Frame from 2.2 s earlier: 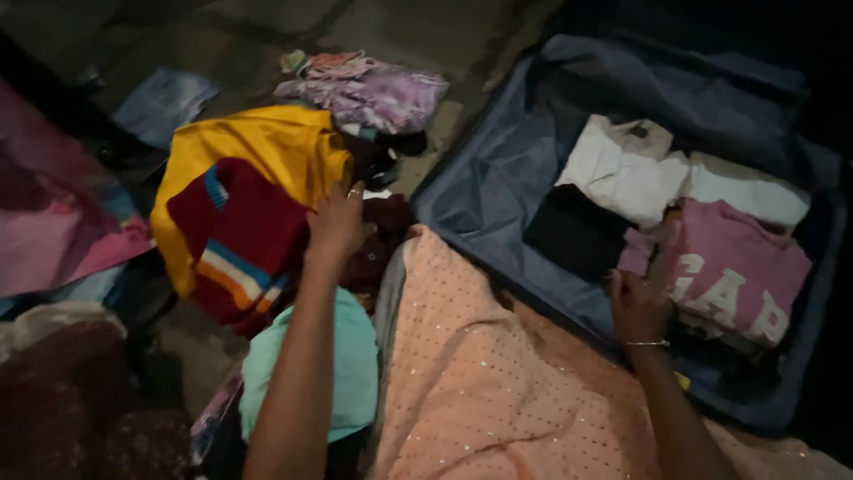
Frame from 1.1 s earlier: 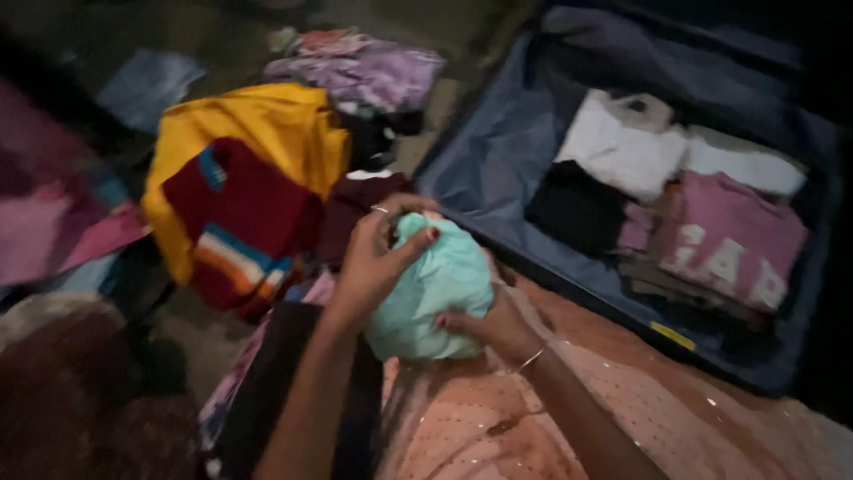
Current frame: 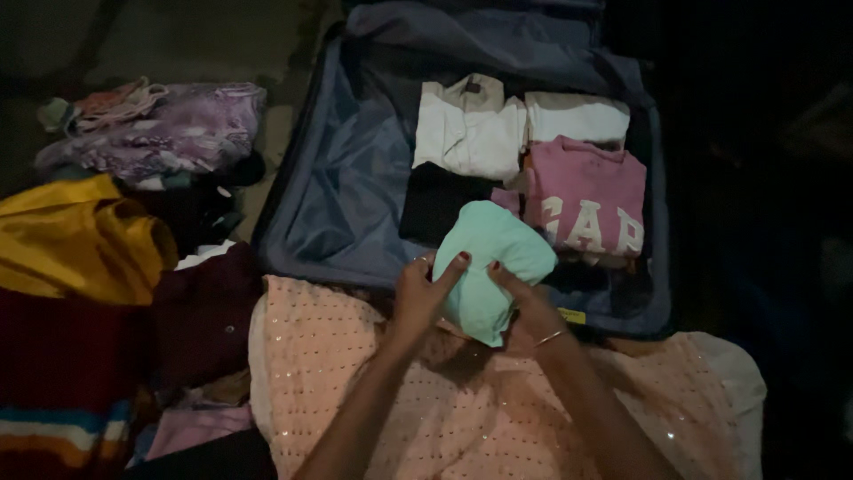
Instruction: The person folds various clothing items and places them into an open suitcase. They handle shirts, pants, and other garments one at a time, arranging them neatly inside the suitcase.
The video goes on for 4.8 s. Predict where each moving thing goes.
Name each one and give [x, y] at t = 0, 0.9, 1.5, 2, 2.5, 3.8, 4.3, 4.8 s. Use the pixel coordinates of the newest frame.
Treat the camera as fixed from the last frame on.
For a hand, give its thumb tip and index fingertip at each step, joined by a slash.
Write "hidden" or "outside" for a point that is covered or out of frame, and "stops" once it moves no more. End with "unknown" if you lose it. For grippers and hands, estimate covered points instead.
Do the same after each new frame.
mint green folded garment: [490, 268] [588, 285] [573, 281] [570, 280] [571, 275] stops
dark folded garment: [207, 459] [207, 459] [207, 459] [207, 459] [207, 459] [207, 459] outside outside
left hand: [467, 258]/[457, 268] [487, 286]/[478, 262] [484, 293]/[472, 273] [565, 304]/[554, 294] [538, 283]/[536, 277] [224, 451]/[234, 425] outside/[164, 469] [191, 426]/[203, 392]
right hand: [493, 268]/[491, 257] [576, 298]/[560, 253] [581, 303]/[569, 266] [585, 307]/[572, 264] [590, 285]/[569, 265] [445, 277]/[442, 272] [208, 475]/[204, 459] [201, 467]/[210, 420]

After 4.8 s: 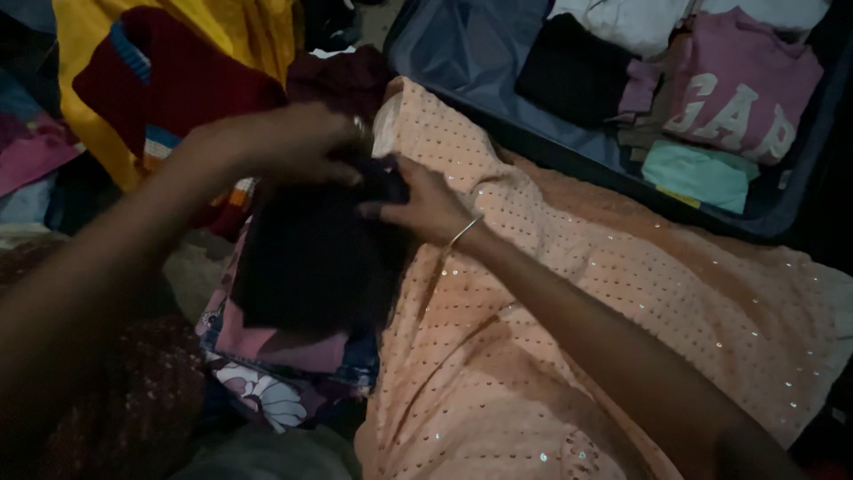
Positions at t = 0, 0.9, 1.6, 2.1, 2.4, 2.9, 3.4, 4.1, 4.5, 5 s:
dark folded garment: [323, 251] [554, 125] [623, 112] [653, 75] [639, 73] [634, 77] stops
left hand: [354, 178]/[360, 156] [566, 68]/[543, 61] [649, 122]/[600, 95] [619, 51]/[595, 20] [619, 62]/[630, 1] [635, 78]/[649, 33] [631, 80]/[646, 40] [619, 91]/[624, 51] [604, 77]/[613, 53] [414, 145]/[409, 139]
right hand: [362, 216]/[369, 181] [635, 135]/[616, 115] [725, 118]/[707, 125] [704, 89]/[740, 50] [684, 74]/[737, 24] [646, 82]/[672, 48] [643, 83]/[667, 53] [637, 94]/[664, 59] [656, 95]/[660, 73] [514, 115]/[513, 103]

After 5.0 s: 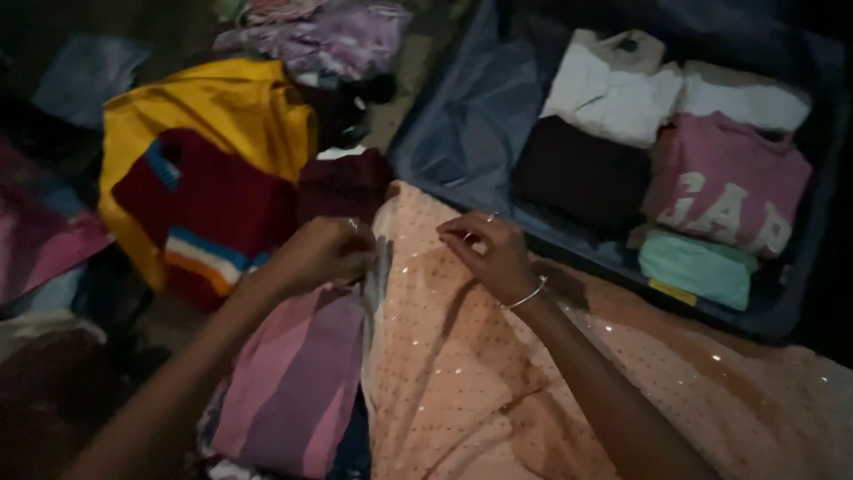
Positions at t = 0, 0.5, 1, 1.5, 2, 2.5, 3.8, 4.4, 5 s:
pink folded pants: [293, 380] [293, 380] [292, 395] [354, 256] [464, 205] [570, 216] [616, 167] [610, 164] [609, 170]
left hand: [367, 261]/[367, 255] [316, 351]/[333, 296] [343, 334]/[344, 297] [305, 212]/[339, 222] [446, 195]/[444, 174] [534, 166]/[531, 159] [552, 172]/[545, 139] [537, 163]/[556, 131] [604, 161]/[608, 128]
right hand: [445, 235]/[443, 226] [370, 335]/[368, 320] [323, 445]/[277, 429] [409, 240]/[388, 225] [498, 224]/[490, 209] [610, 219]/[602, 204] [681, 158]/[724, 124] [638, 184]/[625, 161] [614, 169]/[631, 139]

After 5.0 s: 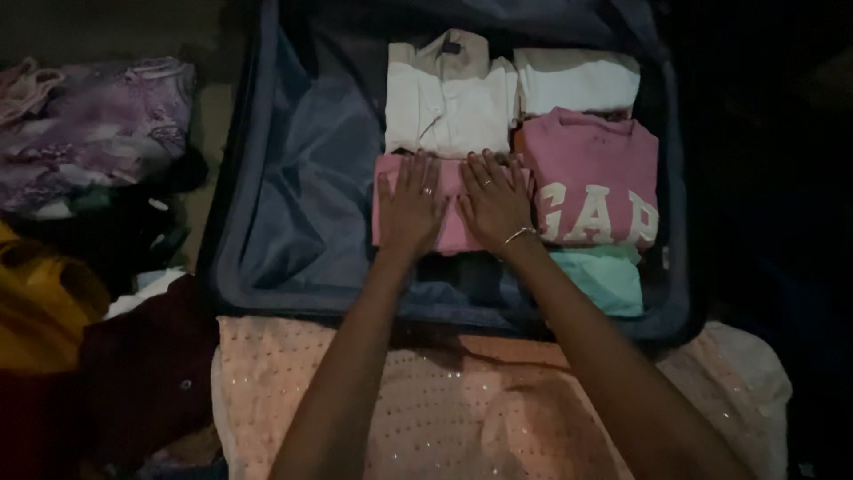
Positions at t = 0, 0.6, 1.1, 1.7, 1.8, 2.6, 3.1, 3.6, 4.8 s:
blue denim shorts: outside outside outside outside outside outside [289, 448] [331, 368] [393, 181]
left hand: [444, 192]/[434, 154] [440, 209]/[428, 170] [308, 270]/[309, 246] outside/[192, 440] outside/[195, 420] outside [265, 407]/[243, 325] [284, 351]/[295, 333] [370, 180]/[291, 119]
right hand: [458, 196]/[462, 159] [453, 203]/[457, 164] [470, 227]/[463, 210] outside outside outside/[214, 463] [351, 389]/[356, 340] [422, 284]/[431, 243] [411, 210]/[436, 172]

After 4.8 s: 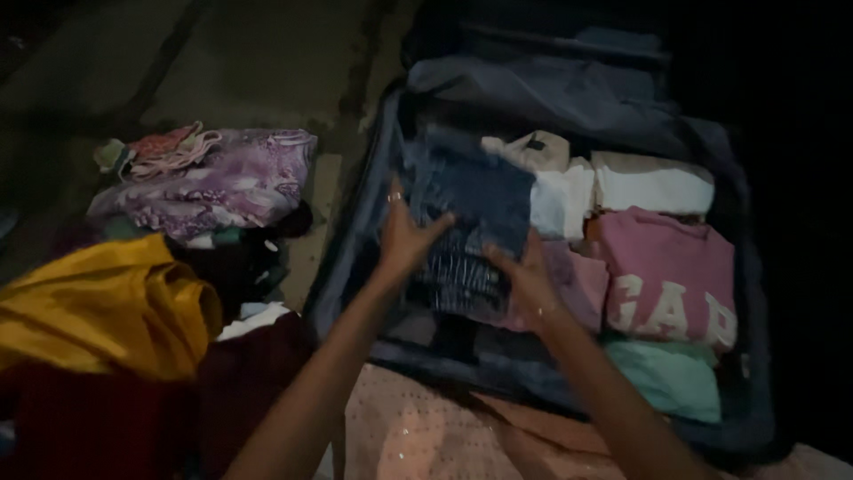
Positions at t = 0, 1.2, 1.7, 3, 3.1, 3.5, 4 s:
blue denim shorts: [467, 227] [435, 170] [411, 193] stops
maroon buttoned garment: [253, 387] [253, 387] [253, 387] [253, 387] [253, 387] [270, 381] [274, 389]
left hand: [454, 220]/[395, 172] [435, 146]/[422, 118] [404, 228]/[393, 199] [244, 474]/[220, 450] [231, 448]/[189, 423] [229, 401]/[214, 394] [261, 407]/[240, 392]
right hand: [487, 246]/[505, 220] [444, 153]/[447, 127] [424, 229]/[417, 214] outside outside outside/[250, 453] outside/[278, 389]

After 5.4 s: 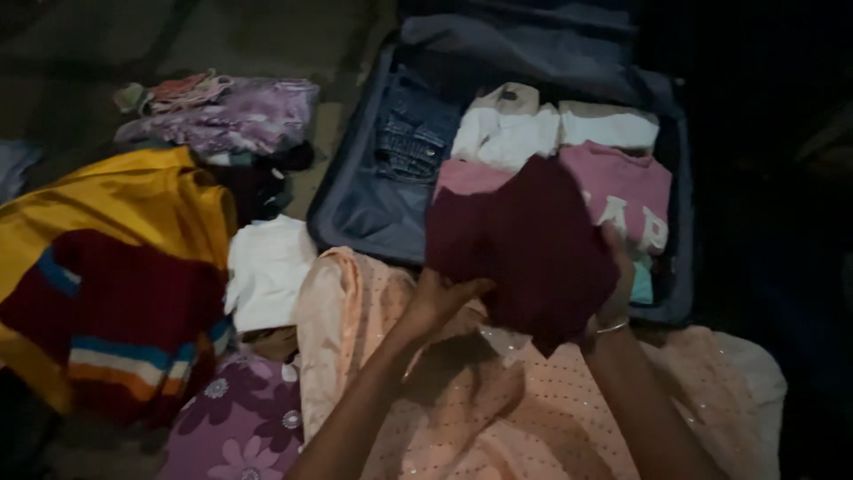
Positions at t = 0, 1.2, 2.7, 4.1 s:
maroon buttoned garment: [526, 253] [604, 325] [545, 266] [552, 234]
left hand: [488, 281]/[473, 242] [563, 345]/[560, 284] [535, 241]/[544, 219] [464, 233]/[439, 179]
right hand: [611, 227]/[562, 213] [639, 295]/[598, 252] [572, 266]/[600, 223] [693, 266]/[686, 267]

